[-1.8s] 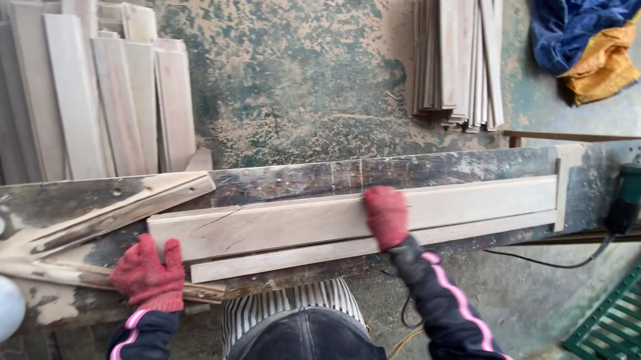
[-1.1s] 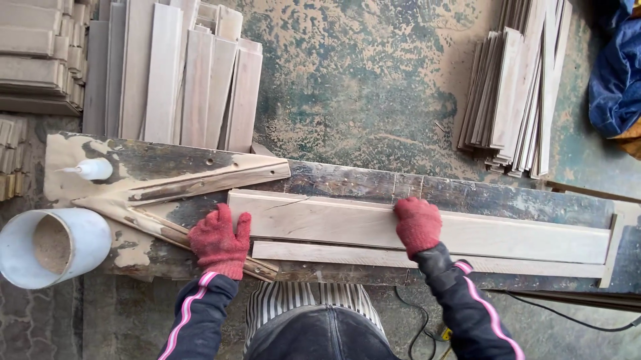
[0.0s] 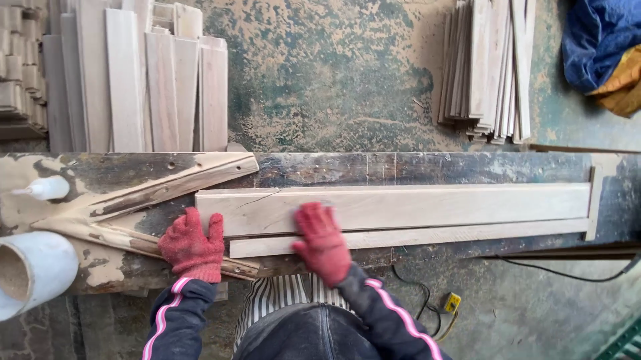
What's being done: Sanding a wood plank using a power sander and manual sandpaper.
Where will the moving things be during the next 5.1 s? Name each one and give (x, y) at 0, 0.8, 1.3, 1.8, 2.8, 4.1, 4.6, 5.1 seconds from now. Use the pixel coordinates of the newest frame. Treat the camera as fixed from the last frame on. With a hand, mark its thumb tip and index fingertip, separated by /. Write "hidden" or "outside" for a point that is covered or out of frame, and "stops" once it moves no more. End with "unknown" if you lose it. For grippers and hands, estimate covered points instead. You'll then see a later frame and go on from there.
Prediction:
small piece of sandpaper: (314, 210) (457, 192) (407, 194) (318, 211) (409, 209) (361, 181) (493, 201) (422, 210)
long wide pale wood plank: (399, 207) (385, 206) (380, 205) (407, 208) (389, 211) (392, 187) (381, 201) (404, 209)
left hand: (220, 218)/(193, 211) (213, 216)/(185, 208) (209, 213)/(189, 221) (225, 210)/(198, 203) (221, 213)/(197, 210) (216, 208)/(191, 203) (242, 229)/(168, 213) (254, 227)/(180, 206)
right hand: (292, 245)/(293, 212) (432, 203)/(451, 185) (384, 213)/(395, 184) (281, 267)/(285, 220) (382, 226)/(399, 198) (323, 200)/(346, 174) (478, 205)/(491, 192) (411, 248)/(404, 222)

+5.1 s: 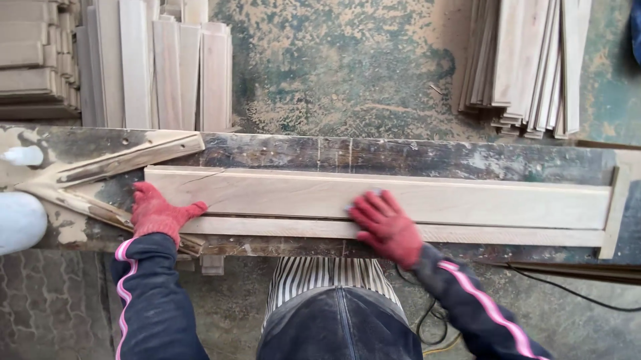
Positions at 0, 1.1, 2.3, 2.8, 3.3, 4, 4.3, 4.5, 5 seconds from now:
small piece of sandpaper: (371, 198) (291, 198) (389, 185) (482, 176) (345, 177) (392, 166) (439, 160) (422, 164) (488, 173)
long wide pale wood plank: (376, 198) (360, 201) (360, 199) (351, 197) (343, 196) (323, 202) (325, 196) (329, 201) (339, 205)
left hand: (202, 206)/(136, 184) (207, 207)/(140, 181) (176, 193)/(121, 190) (199, 169)/(162, 170) (204, 161)/(169, 156) (186, 164)/(149, 166) (312, 212)/(251, 203) (315, 217)/(256, 208) (333, 214)/(270, 209)
right hand: (353, 239)/(349, 211) (281, 248)/(277, 214) (360, 216)/(362, 183) (469, 181)/(470, 175) (335, 187)/(341, 187) (391, 186)/(383, 167) (439, 172)/(433, 168) (418, 179)/(413, 166) (474, 187)/(470, 174)

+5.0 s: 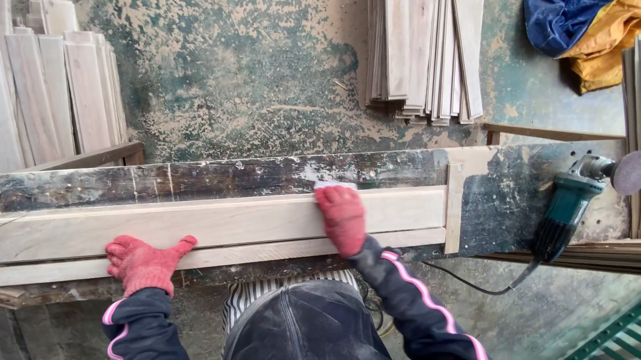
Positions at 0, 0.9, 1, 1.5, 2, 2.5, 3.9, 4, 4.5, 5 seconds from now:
small piece of sandpaper: (335, 187) (375, 227) (371, 239) (236, 239) outside outside outside outside outside outside
long wide pale wood plank: (210, 223) (207, 217) (218, 216) (220, 183) (220, 183) (220, 183) (224, 172) (228, 167) (224, 165) (251, 158)
left hand: (192, 239)/(114, 242) (186, 235)/(103, 233) (188, 233)/(106, 228) (101, 259)/(72, 247) outside outside (73, 266)/(27, 234) (84, 264)/(39, 235) (81, 263)/(43, 237) (135, 238)/(101, 214)
right hand: (323, 202)/(317, 190) (366, 255)/(355, 235) (365, 267)/(358, 246) (258, 282)/(229, 253) outside (0, 340)/outside outside outside outside outside

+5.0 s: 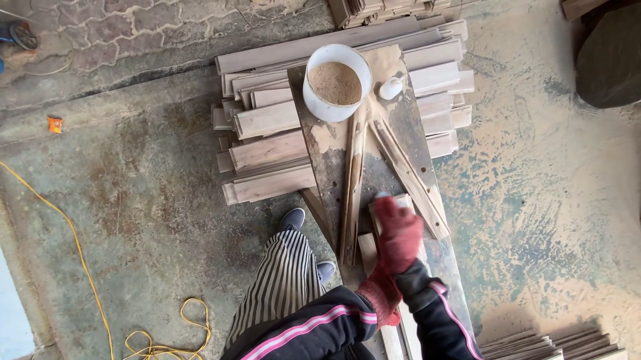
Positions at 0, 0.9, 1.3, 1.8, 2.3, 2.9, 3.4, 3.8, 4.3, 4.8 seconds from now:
small piece of sandpaper: (384, 198) (443, 216) (429, 197) (421, 211) (429, 204) (458, 198) (398, 191) (419, 192) (406, 205) (408, 223)
long wide pale wood plank: (416, 320) (433, 324) (432, 322) (432, 331) (438, 329) (429, 325) (421, 331) (432, 330) (439, 342) (407, 332)
left hand: (396, 307)/(406, 274) (404, 324)/(419, 277) (398, 322)/(417, 276) (400, 319)/(419, 275) (412, 307)/(424, 276) (397, 320)/(418, 276) (397, 321)/(415, 277) (397, 321)/(418, 275) (408, 306)/(424, 276) (391, 303)/(406, 273)
right hand: (392, 214)/(383, 203) (443, 223)/(445, 219) (420, 208)/(418, 208) (398, 217)/(401, 217) (406, 209)/(408, 209) (457, 210)/(452, 204) (397, 209)/(387, 194) (415, 208)/(413, 206) (396, 213)/(394, 212) (394, 248)/(397, 227)

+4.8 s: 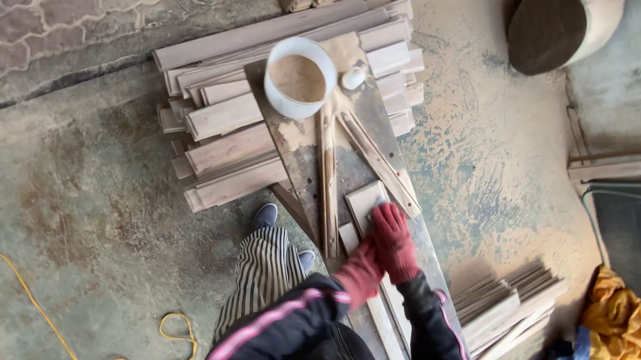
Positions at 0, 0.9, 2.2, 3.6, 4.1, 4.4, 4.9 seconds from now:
small piece of sandpaper: (382, 206) (418, 277) (365, 216) (380, 255) (383, 262) (381, 241) (421, 302)
long wide pale wood plank: (399, 300) (462, 358) (456, 340) (459, 333) stops
left hand: (379, 282)/(388, 251) (342, 212)/(342, 198) (351, 212)/(344, 201) (350, 209)/(339, 198) stops
right hand: (373, 232)/(372, 212) (389, 277)/(410, 269) (344, 229)/(363, 216) (357, 258)/(373, 244) (357, 261)/(370, 249) (347, 230)/(360, 218) (391, 279)/(410, 276)

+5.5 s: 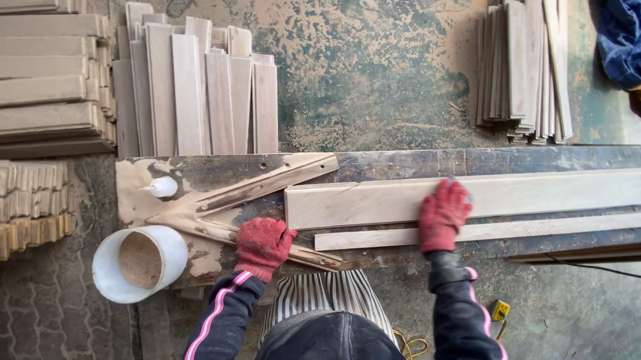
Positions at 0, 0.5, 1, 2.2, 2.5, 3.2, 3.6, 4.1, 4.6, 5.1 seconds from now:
small piece of sandpaper: (454, 189) (304, 199) (295, 188) (389, 191) (347, 203) (405, 210) (314, 218) (337, 233) (352, 221) (360, 220)
long wide pale wood plank: (481, 195) (463, 197) (464, 197) (468, 200) (462, 191) (475, 206) (476, 207) (434, 197) (428, 200) (429, 200)
left hand: (294, 231)/(279, 237) (288, 231)/(277, 240) (288, 226)/(276, 237) (293, 230)/(279, 238) (291, 230)/(277, 237) (292, 230)/(283, 229) (291, 221)/(290, 224) stops
right hand: (419, 199)/(434, 180) (290, 238)/(287, 215) (281, 225)/(281, 198) (365, 209)/(372, 186) (331, 235)/(325, 214) (394, 241)/(385, 222) (318, 257)/(301, 242) (348, 262)/(328, 247) (364, 253)/(344, 243) (373, 250)/(355, 240)

